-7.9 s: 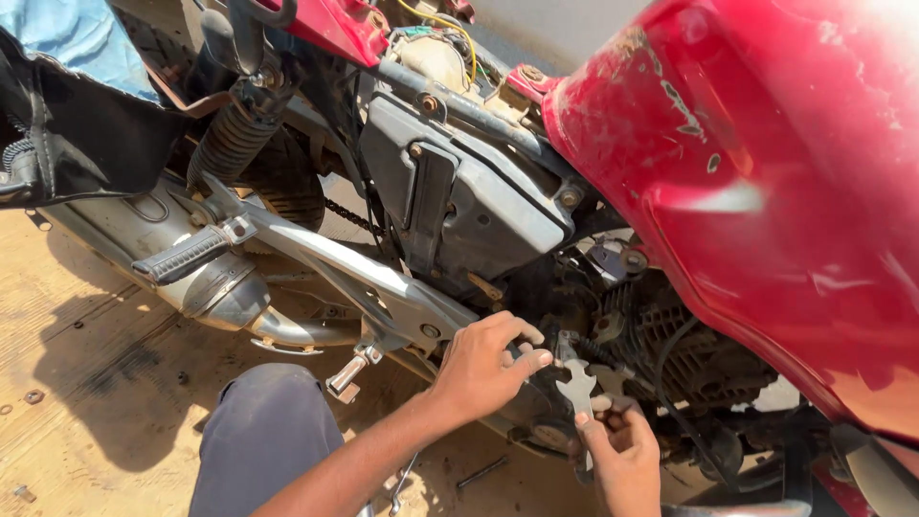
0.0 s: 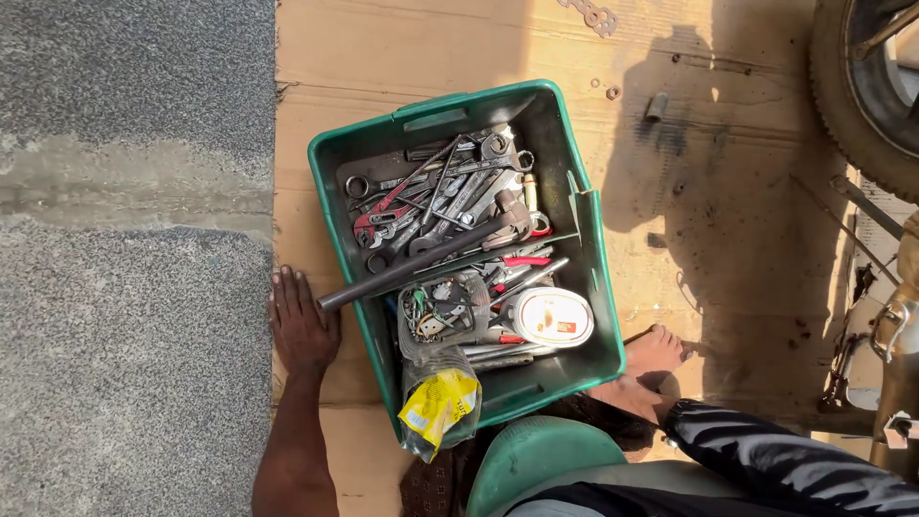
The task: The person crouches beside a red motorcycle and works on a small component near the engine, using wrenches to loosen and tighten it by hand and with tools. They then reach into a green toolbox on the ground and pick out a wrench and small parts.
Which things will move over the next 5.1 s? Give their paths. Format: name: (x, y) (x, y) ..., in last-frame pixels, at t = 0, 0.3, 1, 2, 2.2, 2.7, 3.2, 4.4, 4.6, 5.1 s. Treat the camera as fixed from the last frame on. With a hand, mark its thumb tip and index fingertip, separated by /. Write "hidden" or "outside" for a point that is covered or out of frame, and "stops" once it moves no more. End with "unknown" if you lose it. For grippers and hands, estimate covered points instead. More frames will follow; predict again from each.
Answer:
flat silver multi-size wrench: hidden (638, 362) (454, 390) (471, 381) (470, 378) (475, 375) (487, 379) (545, 413) (540, 409) (548, 405)
yellow plastic packet of small parts: (438, 408) (438, 408) (438, 408) (438, 408) (438, 408) (438, 408) (438, 408) (498, 351) (499, 348) (508, 343)
left hand: (334, 301)/(298, 270) (334, 303)/(300, 271) (316, 309)/(280, 276) (316, 302)/(274, 267) (315, 300)/(272, 267) (316, 301)/(275, 265) (322, 305)/(281, 271) stops
right hand: (772, 420)/(783, 407) (631, 377)/(638, 361) (467, 400)/(455, 358) (490, 390)/(461, 351) (493, 389)/(459, 350) (497, 393)/(461, 346) (506, 396)/(483, 334) (502, 407)/(512, 395) (503, 401)/(514, 386) (509, 393)/(517, 371)

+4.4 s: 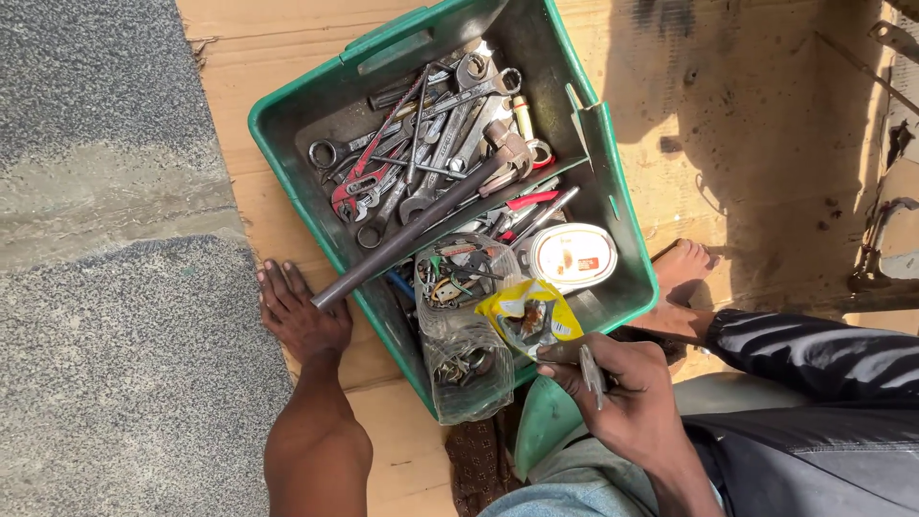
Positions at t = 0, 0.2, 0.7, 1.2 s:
right hand: (545, 374)/(553, 360) (544, 368)/(553, 350) (549, 359)/(554, 334) (540, 368)/(550, 348)

